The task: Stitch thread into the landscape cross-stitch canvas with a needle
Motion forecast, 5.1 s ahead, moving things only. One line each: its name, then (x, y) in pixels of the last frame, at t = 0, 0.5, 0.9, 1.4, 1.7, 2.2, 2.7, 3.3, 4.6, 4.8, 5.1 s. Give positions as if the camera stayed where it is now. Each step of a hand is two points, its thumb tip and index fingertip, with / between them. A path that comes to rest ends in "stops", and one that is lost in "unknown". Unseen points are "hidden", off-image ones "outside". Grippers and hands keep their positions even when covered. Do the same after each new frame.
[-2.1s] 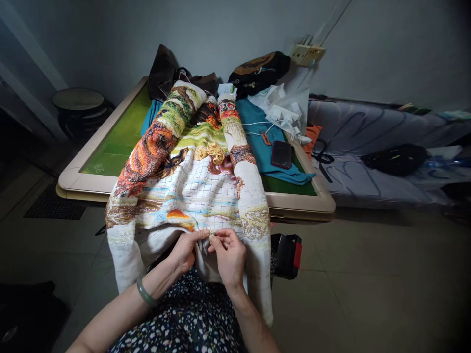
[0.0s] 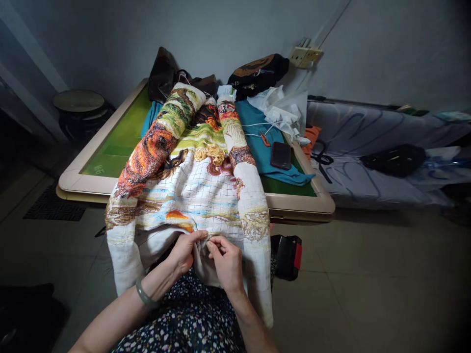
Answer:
needle with thread: (208, 239) (208, 238) (211, 230) (239, 225) (210, 238) stops
right hand: (210, 241)/(206, 244) (210, 237)/(209, 241) (214, 229)/(213, 234) (243, 225)/(242, 231) (213, 241)/(208, 241) (212, 240)/(207, 240) stops

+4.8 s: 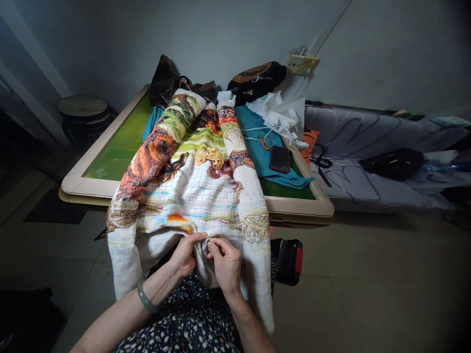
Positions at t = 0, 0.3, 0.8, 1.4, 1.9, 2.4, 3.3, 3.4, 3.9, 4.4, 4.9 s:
needle with thread: (208, 240) (207, 240) (207, 234) (244, 223) (210, 240) stops
right hand: (212, 241)/(207, 244) (210, 240)/(206, 245) (211, 234)/(207, 237) (247, 223)/(245, 230) (214, 244)/(208, 243) (214, 243)/(206, 241) (211, 243)/(206, 245) stops

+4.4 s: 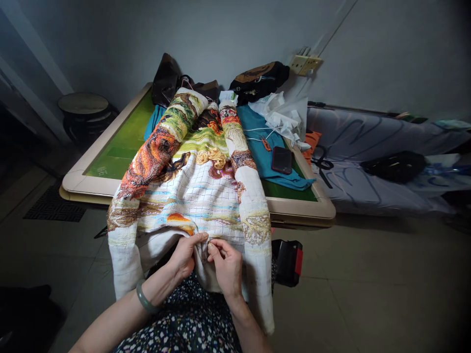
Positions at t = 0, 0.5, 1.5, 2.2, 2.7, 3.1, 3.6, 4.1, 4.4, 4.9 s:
needle with thread: (209, 242) (209, 242) (209, 240) (209, 240) (209, 240) (209, 240) (211, 239) (212, 228) (247, 221) (210, 240)
left hand: (209, 234)/(207, 235) (209, 234)/(206, 234) (209, 235)/(207, 236) (209, 234)/(207, 236) (209, 234)/(206, 236) (209, 234)/(207, 238) (210, 234)/(210, 239) (208, 237)/(208, 236) (207, 237)/(205, 225) (206, 237)/(206, 226)
right hand: (211, 243)/(207, 244) (211, 244)/(206, 245) (212, 242)/(207, 246) (211, 242)/(207, 243) (212, 240)/(207, 244) (211, 239)/(207, 245) (215, 240)/(214, 236) (217, 228)/(214, 231) (250, 218)/(249, 226) (214, 244)/(208, 243)

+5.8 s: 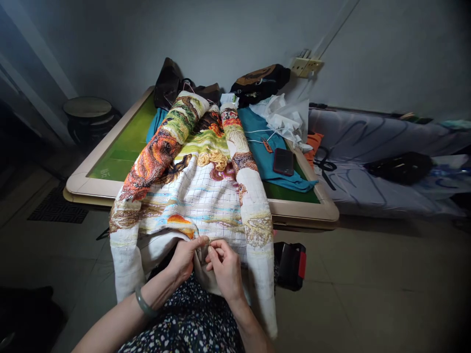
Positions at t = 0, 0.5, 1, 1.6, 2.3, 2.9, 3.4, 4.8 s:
needle with thread: (209, 245) (227, 244) (254, 238) (211, 246) (210, 244) (209, 244) (209, 244) (247, 222)
right hand: (211, 246)/(208, 250) (228, 244)/(227, 250) (266, 236)/(263, 243) (212, 247)/(209, 250) (211, 245)/(207, 248) (211, 245)/(207, 245) (211, 245)/(207, 246) (249, 218)/(247, 227)

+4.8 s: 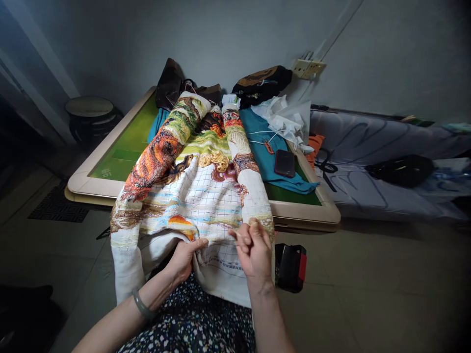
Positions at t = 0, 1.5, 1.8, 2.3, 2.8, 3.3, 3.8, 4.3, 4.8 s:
needle with thread: (249, 224) (210, 247) (210, 246) (210, 245) (210, 245) (210, 244) (210, 243) (209, 236) (249, 223)
left hand: (209, 239)/(207, 228) (211, 237)/(208, 238) (210, 238)/(208, 239) (210, 237)/(208, 244) (210, 238)/(209, 240) (210, 238)/(208, 239) (211, 237)/(209, 239) (210, 241)/(208, 235) (210, 242)/(206, 229)
right hand: (251, 220)/(248, 228) (211, 248)/(208, 250) (212, 247)/(208, 248) (210, 245)/(209, 248) (213, 246)/(208, 246) (215, 245)/(210, 248) (213, 244)/(210, 248) (213, 236)/(207, 237) (252, 221)/(250, 226)

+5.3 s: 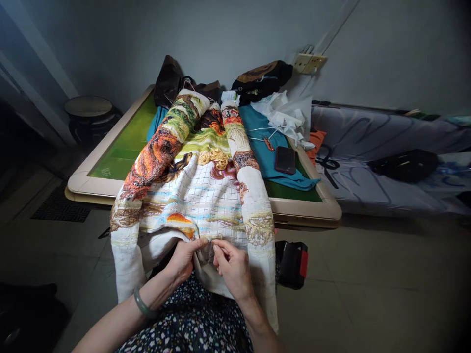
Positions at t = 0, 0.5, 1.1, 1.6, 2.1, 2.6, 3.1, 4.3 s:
needle with thread: (212, 242) (211, 241) (209, 243) (208, 234) (245, 223) (211, 242) (210, 242) (207, 235)
right hand: (215, 245)/(208, 243) (214, 245)/(207, 245) (211, 244)/(208, 246) (212, 237)/(207, 236) (247, 221)/(245, 225) (213, 245)/(209, 246) (213, 245)/(207, 245) (211, 237)/(207, 238)

